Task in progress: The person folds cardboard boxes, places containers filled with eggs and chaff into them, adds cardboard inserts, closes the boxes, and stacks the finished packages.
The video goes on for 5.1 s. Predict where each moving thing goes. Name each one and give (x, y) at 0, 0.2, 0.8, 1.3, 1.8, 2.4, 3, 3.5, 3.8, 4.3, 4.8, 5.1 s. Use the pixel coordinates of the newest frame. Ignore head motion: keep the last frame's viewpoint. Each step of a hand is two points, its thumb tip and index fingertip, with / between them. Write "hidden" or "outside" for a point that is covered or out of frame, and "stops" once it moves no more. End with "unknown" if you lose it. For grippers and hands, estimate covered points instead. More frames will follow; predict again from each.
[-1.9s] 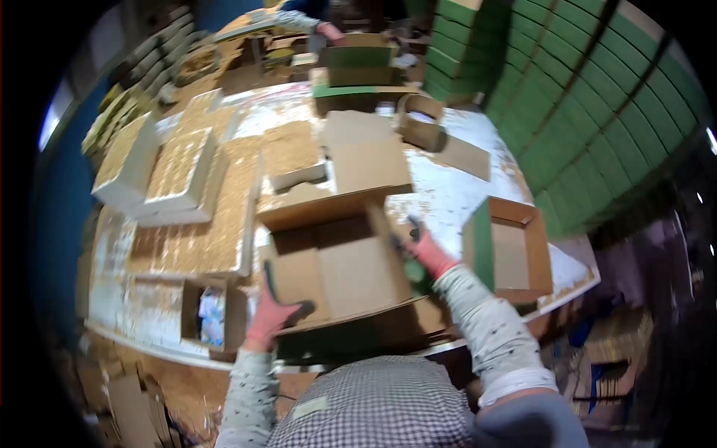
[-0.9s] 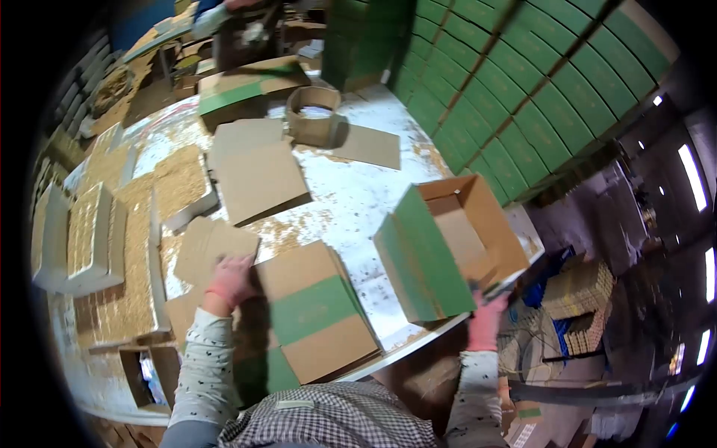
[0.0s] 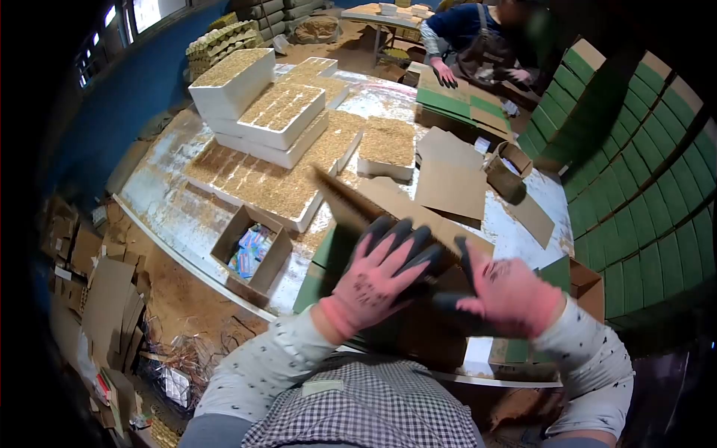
green and brown cardboard box: (403, 252) (448, 266) (486, 299) (442, 302) (404, 245) (411, 243) (417, 319) (405, 254) (414, 244) stops
white foam tray of chaff: (282, 112) (282, 112) (282, 112) (282, 112) (282, 112) (292, 132) (440, 241) (403, 249) (408, 250) (408, 250) hidden hidden
cardboard insert sheet: (451, 188) (451, 188) (451, 188) (451, 188) (451, 188) (451, 188) (451, 188) (451, 188) (451, 188) (454, 171) (430, 245) (421, 249)
left hand: (409, 300)/(427, 261) (389, 388)/(412, 378) (447, 263)/(441, 243) (454, 244)/(449, 210) (306, 194)/(311, 188) (261, 165)/(264, 163) (356, 242)/(357, 204) (265, 247)/(253, 230) (258, 247)/(247, 229) (232, 244)/(225, 220) (397, 228)/(403, 210) (375, 258)/(396, 239)
right hand: (455, 298)/(475, 240) (451, 195)/(480, 153) (481, 288)/(480, 270) (477, 287)/(496, 265) (444, 313)/(441, 292) (440, 303)/(435, 260) (504, 307)/(504, 286) (451, 276)/(457, 264) (493, 188)/(498, 186) (478, 171)/(483, 171) (395, 282)/(391, 259) (466, 229)/(478, 210)

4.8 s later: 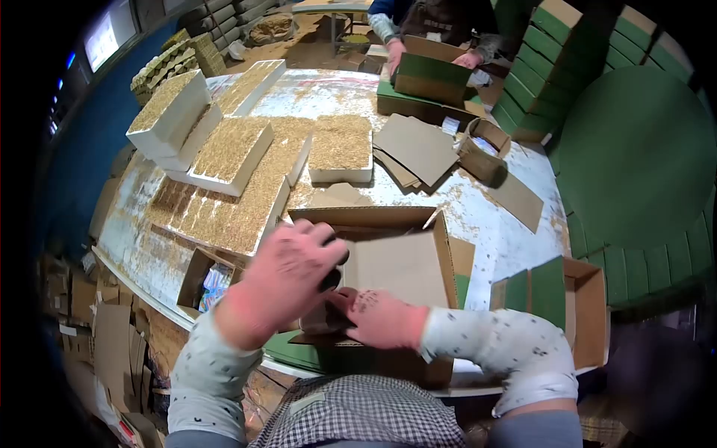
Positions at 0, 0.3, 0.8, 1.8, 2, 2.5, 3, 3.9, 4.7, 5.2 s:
green and brown cardboard box: (375, 280) (367, 273) (362, 285) (588, 320) (591, 306) stops
green and brown cardboard box: (365, 362) (365, 362) (365, 362) (415, 291) (410, 279) (342, 340) (371, 327) (367, 278) (348, 326) (348, 326)
white foam tray of chaff: (231, 155) (231, 155) (231, 155) (231, 155) (231, 155) (231, 155) (231, 155) (226, 152) (343, 234) (327, 288)
cardboard insert sheet: (390, 269) (379, 275) (368, 294) (589, 306) (596, 321) (596, 321) (596, 321) hidden hidden hidden
left hand: (327, 280)/(330, 258) (318, 305)/(340, 279) (317, 315)/(298, 276) (413, 255)/(422, 214) (406, 252)/(418, 211) (304, 415)/(297, 381) (363, 275)/(345, 258) (224, 176)/(210, 194) (263, 294)/(267, 265) (279, 312)/(262, 261)
right hand: (346, 329)/(338, 301) (417, 265)/(433, 235) (419, 280)/(437, 257) (592, 383)/(610, 382) (573, 375)/(624, 339) (398, 273)/(407, 219) (416, 346)/(411, 300) (401, 350)/(401, 315) (479, 281)/(459, 249) (418, 320)/(418, 284)

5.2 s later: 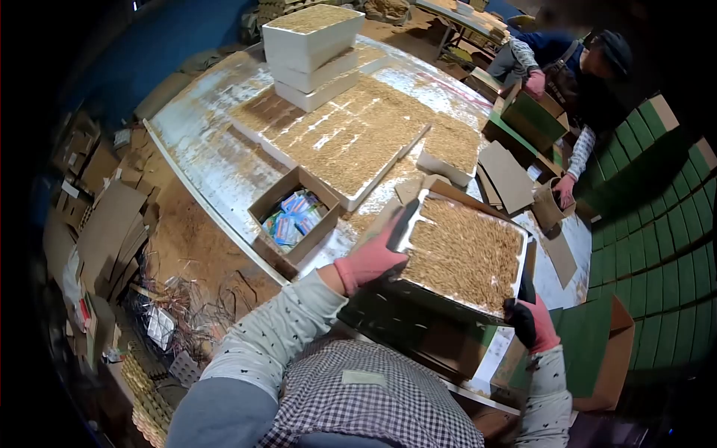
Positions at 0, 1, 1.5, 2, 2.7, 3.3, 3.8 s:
green and brown cardboard box: (437, 314) (437, 314) (437, 314) (426, 285) (630, 376) (608, 368) (627, 361)
green and brown cardboard box: (347, 312) (347, 312) (347, 312) (347, 312) (347, 312) (436, 296) (493, 320)
cardboard insert sheet: hidden (440, 197) (446, 299) (433, 296) (644, 385) (635, 376) hidden
left hand: (410, 258)/(411, 208) (391, 218)/(395, 188) (408, 312)/(419, 288) (386, 288)/(369, 242) (603, 313)/(600, 304) (435, 253)/(443, 239) (486, 339)/(510, 325)
right hand: (512, 304)/(515, 278) (466, 223)/(468, 213) (454, 341)/(450, 329) (482, 292)/(486, 278) (601, 421)/(599, 425) (615, 415)/(619, 413) (535, 329)/(548, 301)

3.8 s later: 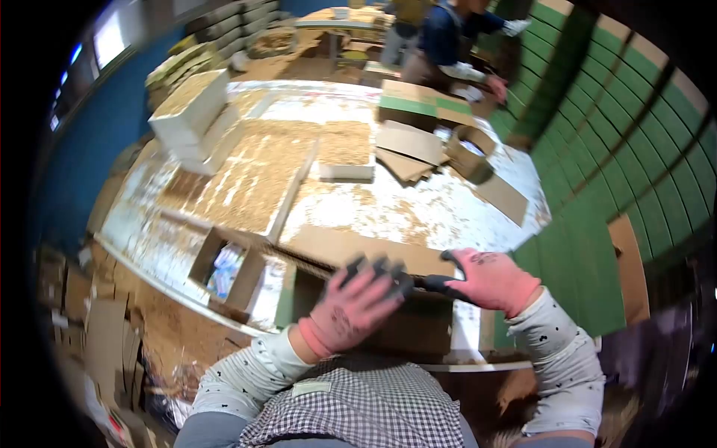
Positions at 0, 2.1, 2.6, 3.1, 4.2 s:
green and brown cardboard box: (364, 291) (348, 249) (362, 333) (349, 269) (364, 246)
white foam tray of chaff: (260, 202) (260, 168) (395, 250) (348, 269) (369, 246)
cardboard insert sheet: (502, 198) (502, 198) (502, 198) (502, 198) (459, 209)
small colorful packet: hidden hidden hidden (223, 272) (365, 246)
left hand: (385, 312)/(399, 291) (237, 210)/(241, 202) (300, 277)/(294, 238) (214, 261)/(214, 251) (326, 260)/(331, 234)
right hand: (446, 283)/(456, 248) (395, 317)/(384, 273) (469, 301)/(467, 282) (396, 296)/(393, 290) (449, 233)/(458, 217)

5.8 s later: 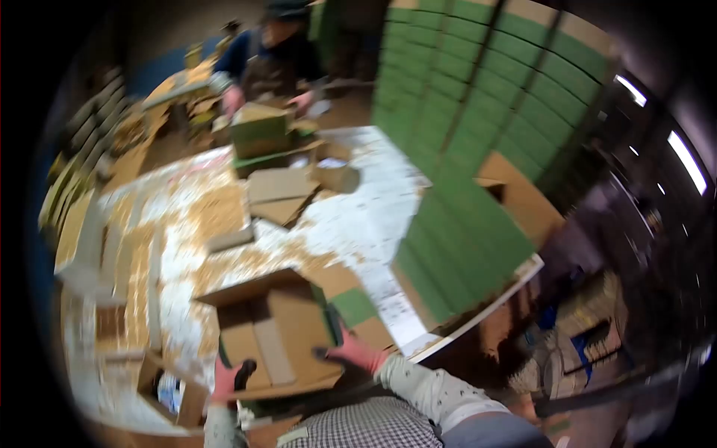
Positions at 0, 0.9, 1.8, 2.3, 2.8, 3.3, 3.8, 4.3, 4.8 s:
green and brown cardboard box: (274, 336) (527, 188) (501, 175) stops
green and brown cardboard box: (353, 305) (353, 305) (276, 295) (299, 308) (291, 336) (255, 316) (249, 320) (246, 383) (249, 325)
white foam tray of chaff: (76, 233) (76, 233) (76, 233) (76, 233) (76, 233) (77, 239) (114, 264) (284, 292) (277, 315)
cardboard insert sheet: (272, 349) (538, 184) hidden hidden hidden hidden hidden hidden hidden
left hand: (250, 361)/(240, 343) (428, 196)/(427, 183) (300, 401)/(307, 387) (247, 307)/(232, 300) (225, 311)/(212, 294) (78, 253)/(68, 277) (90, 313)/(94, 307) (204, 349)/(182, 316) (169, 389)/(165, 381)
right hand: (320, 351)/(336, 304) (542, 203)/(551, 206) (273, 236)/(270, 194) (323, 353)/(299, 318) (340, 279)/(338, 275) (294, 345)/(282, 328) (296, 350)/(268, 315) (338, 295)/(333, 281) (305, 315)/(288, 291)

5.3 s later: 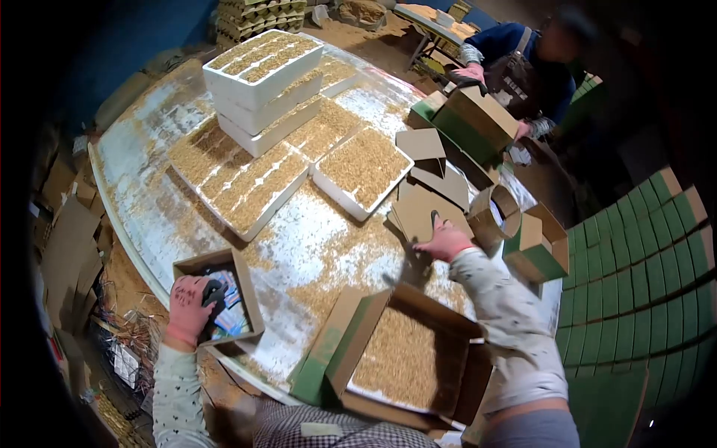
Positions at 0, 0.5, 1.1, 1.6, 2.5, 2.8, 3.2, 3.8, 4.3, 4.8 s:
green and brown cardboard box: (409, 358) (409, 358) (409, 358) (405, 365) (640, 430) (637, 427) (644, 416) stops
green and brown cardboard box: (325, 347) (325, 347) (325, 347) (325, 347) (325, 347) (325, 347) (440, 353) (424, 381) (435, 354) (405, 383)
cardboard insert sheet: (428, 215) (434, 221) (395, 349) (399, 353) hidden hidden hidden hidden hidden hidden
small colorful packet: (215, 293) (415, 360) hidden hidden hidden hidden hidden hidden hidden hidden
left hand: (213, 306)/(208, 283) (397, 394)/(413, 373) (374, 382)/(395, 364) (368, 379)/(362, 334) (620, 387)/(629, 373) (498, 378)/(516, 349) (460, 347)/(481, 319) (436, 411)/(452, 383) (455, 387)/(452, 368) (443, 350)/(429, 332)
right hand: (413, 247)/(435, 216) (460, 250)/(477, 212) (434, 399)/(442, 388) (468, 375)/(468, 364) outside unknown

